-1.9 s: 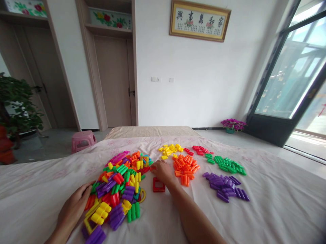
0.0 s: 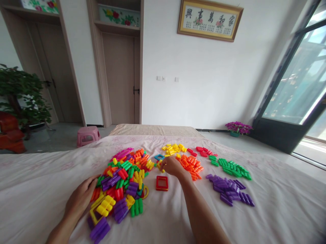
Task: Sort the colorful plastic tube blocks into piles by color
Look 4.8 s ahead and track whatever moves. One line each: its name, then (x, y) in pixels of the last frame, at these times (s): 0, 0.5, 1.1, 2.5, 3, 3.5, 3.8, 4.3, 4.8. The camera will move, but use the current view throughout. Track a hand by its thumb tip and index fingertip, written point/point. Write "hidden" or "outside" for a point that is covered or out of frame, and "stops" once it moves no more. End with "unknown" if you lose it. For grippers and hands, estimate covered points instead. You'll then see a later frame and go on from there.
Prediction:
small red tube block: hidden hidden (160, 163) (189, 150) hidden hidden hidden hidden hidden
small yellow tube block: hidden hidden hidden (159, 154) (160, 153) (161, 152) (164, 149) hidden hidden
red tube block: hidden hidden (149, 167) (149, 167) (149, 167) (149, 167) (149, 167) (149, 165) (167, 160)
right hand: (165, 167)/(160, 170) (152, 171)/(149, 163) (172, 157)/(171, 151) (191, 152)/(190, 147) (158, 159)/(154, 154) (162, 158)/(157, 155) (165, 156)/(161, 151) (150, 166)/(150, 162) (185, 154)/(182, 156)

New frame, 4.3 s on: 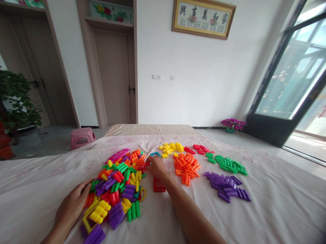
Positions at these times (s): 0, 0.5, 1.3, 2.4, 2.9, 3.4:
red tube block: (146, 165) (164, 159) (189, 151) stops
right hand: (147, 166)/(147, 163) (182, 153)/(180, 155) (146, 169)/(139, 162) (189, 161)/(187, 158) (192, 162)/(192, 160) (162, 186)/(160, 169)

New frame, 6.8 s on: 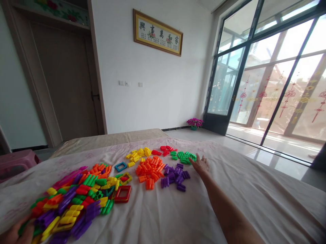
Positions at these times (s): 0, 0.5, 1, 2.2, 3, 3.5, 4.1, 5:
right hand: (190, 158)/(197, 155) (183, 157)/(188, 154) (145, 169)/(141, 168) (137, 160)/(138, 153) (126, 177)/(125, 180) (123, 179)/(125, 177) (131, 164)/(132, 164) (112, 180)/(112, 176)

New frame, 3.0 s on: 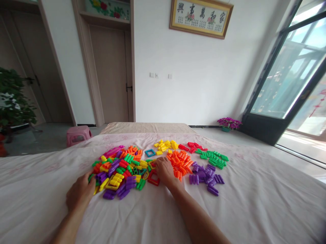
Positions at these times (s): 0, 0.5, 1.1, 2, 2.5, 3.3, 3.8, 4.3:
right hand: (157, 164)/(156, 167) (154, 165)/(155, 164) (162, 154)/(162, 153) (145, 163)/(145, 160) (150, 159)/(148, 158) (150, 161)/(147, 157) (146, 166)/(143, 164) unknown

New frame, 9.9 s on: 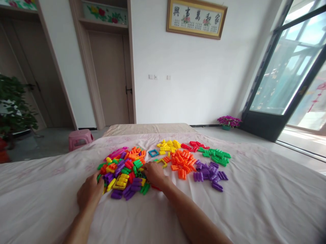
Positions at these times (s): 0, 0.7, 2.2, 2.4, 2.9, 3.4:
right hand: (146, 170)/(145, 172) (169, 153)/(167, 148) (195, 143)/(199, 144) (175, 146)/(176, 143) (148, 180)/(143, 174) (150, 170)/(144, 170)

